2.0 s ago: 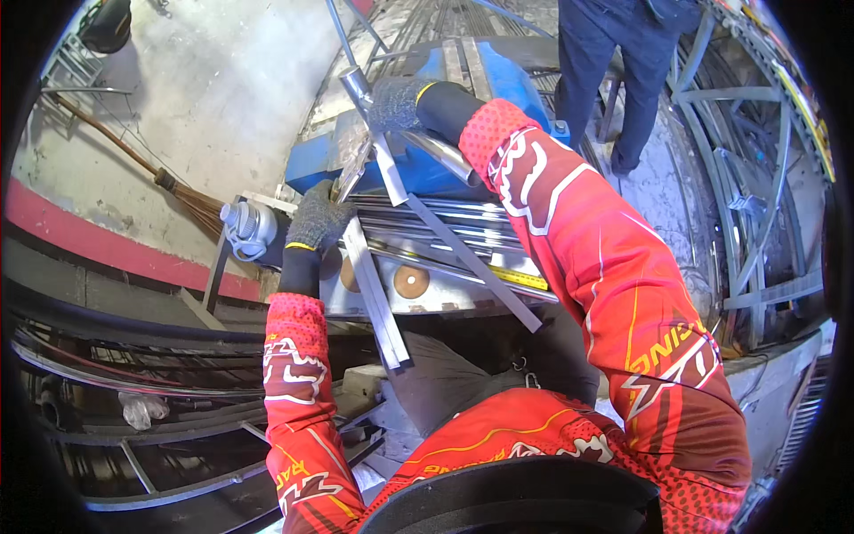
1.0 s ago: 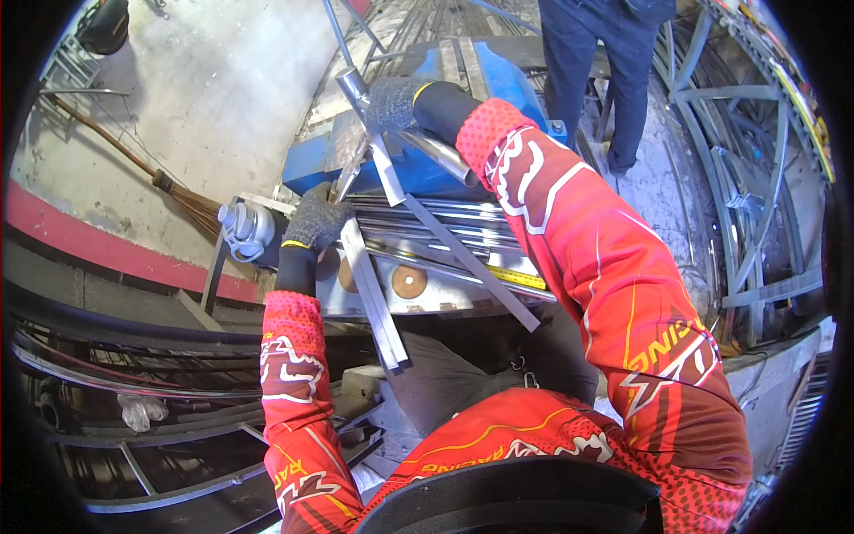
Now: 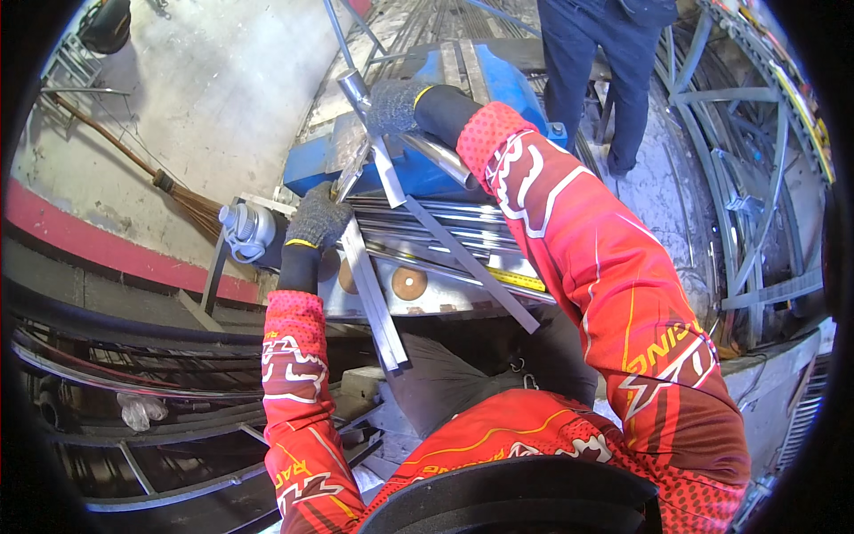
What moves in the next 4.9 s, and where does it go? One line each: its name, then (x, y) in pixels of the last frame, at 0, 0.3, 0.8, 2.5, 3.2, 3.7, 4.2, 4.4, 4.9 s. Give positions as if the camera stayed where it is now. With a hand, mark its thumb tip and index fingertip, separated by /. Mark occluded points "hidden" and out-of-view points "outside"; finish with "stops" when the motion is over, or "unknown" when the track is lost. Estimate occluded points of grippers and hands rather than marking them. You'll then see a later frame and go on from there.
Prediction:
locking pliers: (344, 183) (345, 182) (343, 183) (350, 174) (358, 184) (371, 214) (341, 194) (341, 179) (345, 180)
flat metal strip: (380, 156) (380, 155) (380, 155) (381, 150) (378, 144) (385, 171) (388, 170) (388, 168) (387, 180)
left hand: (345, 206)/(338, 199) (344, 206)/(338, 201) (345, 207)/(339, 203) (342, 195)/(331, 187) (389, 184)/(384, 192) (413, 222)/(408, 221) (359, 219)/(347, 213) (348, 204)/(334, 194) (349, 206)/(339, 195)
right hand: (383, 127)/(384, 123) (381, 126)/(382, 121) (378, 125)/(381, 120) (371, 138)/(377, 134) (380, 138)/(389, 128) (372, 135)/(378, 121) (386, 124)/(395, 112) (399, 119)/(409, 107) (399, 120)/(408, 109)

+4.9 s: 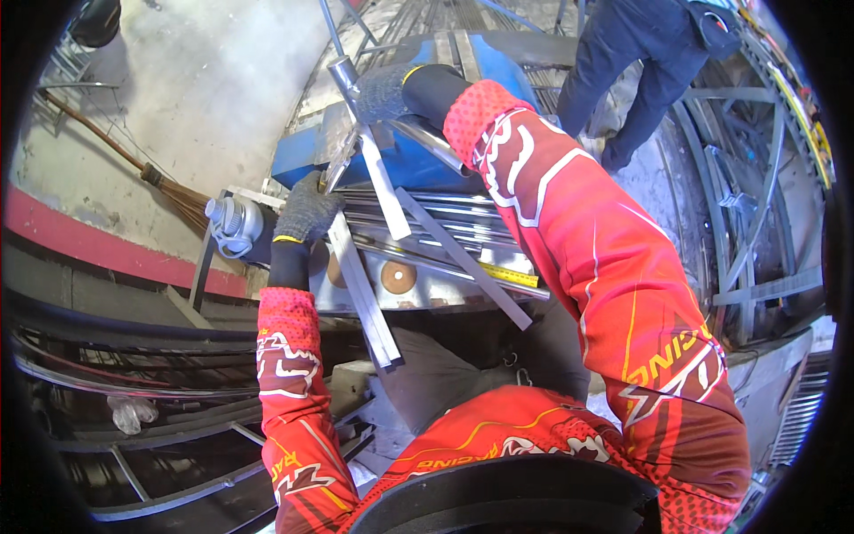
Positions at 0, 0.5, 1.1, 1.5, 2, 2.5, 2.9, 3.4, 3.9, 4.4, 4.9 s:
steel hammer with tubular handle: (396, 120) (397, 121) (397, 121) (396, 122) (401, 122) (400, 124) (399, 123) (398, 124) (402, 118) (413, 87) (410, 122)
right hand: (391, 109)/(400, 98) (391, 109)/(401, 99) (391, 108)/(400, 98) (391, 108)/(399, 99) (369, 115)/(376, 111) (368, 114)/(375, 110) (369, 114)/(375, 111) (367, 116)/(373, 112) (349, 102)/(343, 84) (327, 39)/(315, 10) (370, 119)/(372, 105)

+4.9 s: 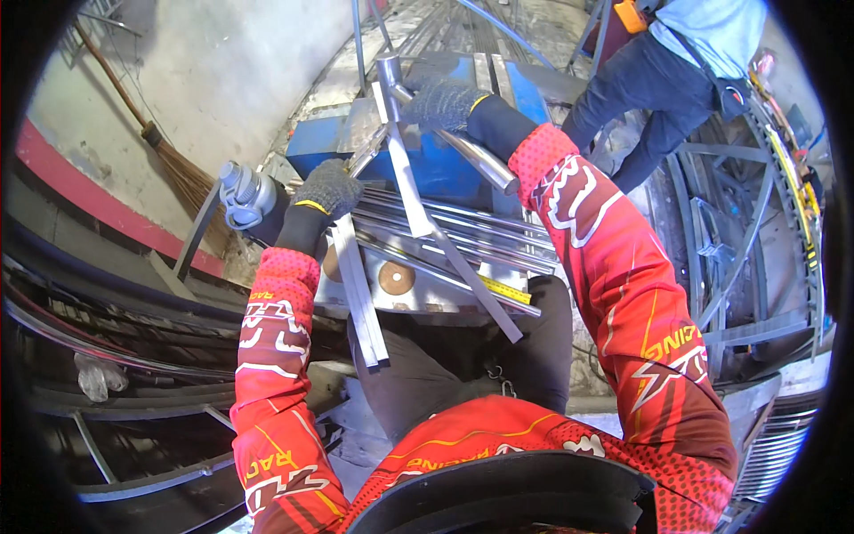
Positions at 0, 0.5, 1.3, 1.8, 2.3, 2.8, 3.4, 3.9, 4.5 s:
steel hammer with tubular handle: (438, 129) (433, 132) (433, 134) (434, 134) (429, 136) (445, 144) (463, 99) (440, 113) (437, 121)
locking pliers: (360, 158) (358, 159) (359, 158) (359, 157) (359, 156) (362, 151) (367, 151) (366, 150) (352, 174)
left hand: (354, 181)/(345, 178) (353, 182)/(343, 179) (350, 183)/(344, 179) (350, 185)/(341, 182) (346, 179)/(337, 169) (350, 178)/(338, 163) (348, 175)/(341, 163) (351, 176)/(343, 168) (377, 190)/(375, 197)
right hand: (403, 119)/(403, 107) (401, 124)/(404, 113) (397, 126)/(405, 110) (399, 126)/(404, 112) (396, 127)/(402, 114) (403, 124)/(403, 113) (378, 1)/outside (401, 110)/(401, 105) (402, 110)/(397, 115)

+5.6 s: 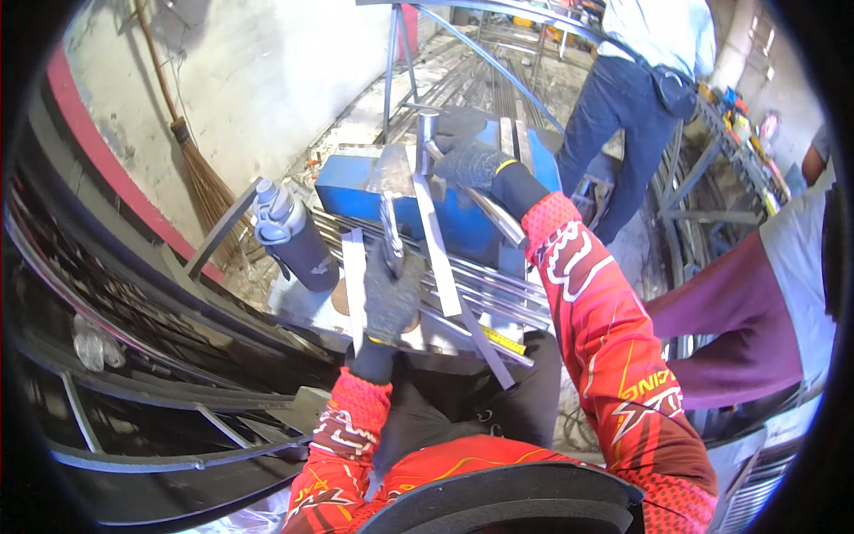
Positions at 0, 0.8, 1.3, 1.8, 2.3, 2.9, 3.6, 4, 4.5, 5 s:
steel hammer with tubular handle: (463, 182) (447, 191) (448, 189) (450, 189) (446, 189) (446, 190) (446, 191) (447, 191) (476, 124) (448, 193)
locking pliers: (392, 240) (374, 197) stops
left hand: (416, 258)/(407, 257) (367, 219)/(358, 202) (367, 217)/(357, 200) (366, 218)/(358, 201) (364, 218)/(358, 200) (367, 217)/(362, 201) (367, 217)/(361, 202) (364, 216)/(358, 204) (368, 213)/(364, 195) (365, 210)/(359, 196)
right hand: (438, 171)/(432, 163) (421, 168)/(423, 166) (431, 175)/(433, 173) stops

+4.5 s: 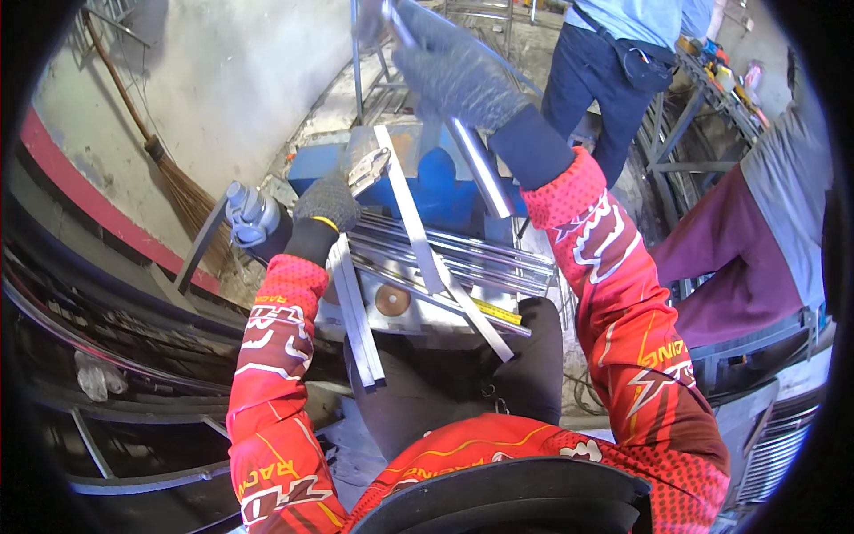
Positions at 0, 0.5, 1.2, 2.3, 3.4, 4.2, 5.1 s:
steel hammer with tubular handle: (440, 93) (423, 168) (430, 164) stops
locking pliers: (360, 176) (355, 177) (393, 208) (346, 164) (354, 160) stops
flat metal strip: (407, 208) (405, 211) (413, 214) (408, 223) stops
left hand: (346, 199)/(340, 181) (342, 197)/(335, 183) (419, 223)/(415, 223) (341, 186)/(330, 173) (346, 179)/(334, 168) stops
right hand: (400, 59)/(396, 42) (387, 141)/(383, 115) (396, 147)/(392, 141) (414, 156)/(410, 153) (407, 158)/(405, 154) stops

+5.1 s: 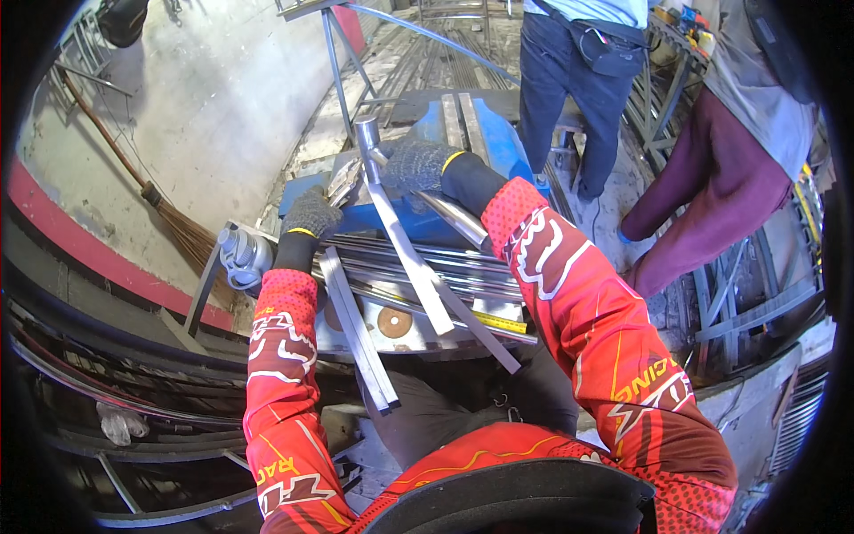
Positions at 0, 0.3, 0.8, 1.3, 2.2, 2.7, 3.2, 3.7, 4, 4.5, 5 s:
steel hammer with tubular handle: (416, 190) (416, 189) (418, 187) (366, 118) (425, 207) (444, 160) (454, 158) (468, 159) (470, 154) (476, 155) (476, 150)
locking pliers: (340, 190) (339, 189) (341, 187) (345, 188) (327, 207) (388, 269) (406, 362) (435, 326) (377, 347) (351, 373) (331, 374)
flat metal strip: (403, 248) (403, 248) (406, 246) (417, 239) (409, 242) (412, 255) (426, 343) (437, 304) (426, 300) stops
left hand: (333, 209)/(323, 199) (333, 208)/(322, 198) (337, 208)/(324, 198) (342, 207)/(327, 195) (349, 220)/(337, 222) (429, 282)/(429, 280) (443, 370)/(437, 358) (460, 344)/(451, 334) (401, 358)/(391, 351) (370, 386)/(363, 383) (357, 383)/(348, 377)
right hand: (386, 180)/(384, 179) (385, 178)/(384, 182) (383, 175)/(377, 159) (332, 107)/(332, 91) (382, 193)/(387, 186) (403, 145)/(408, 145) (429, 127)/(427, 137) (436, 120)/(431, 127) (438, 124)/(434, 128) (441, 126)/(437, 127) (437, 119)/(433, 118)

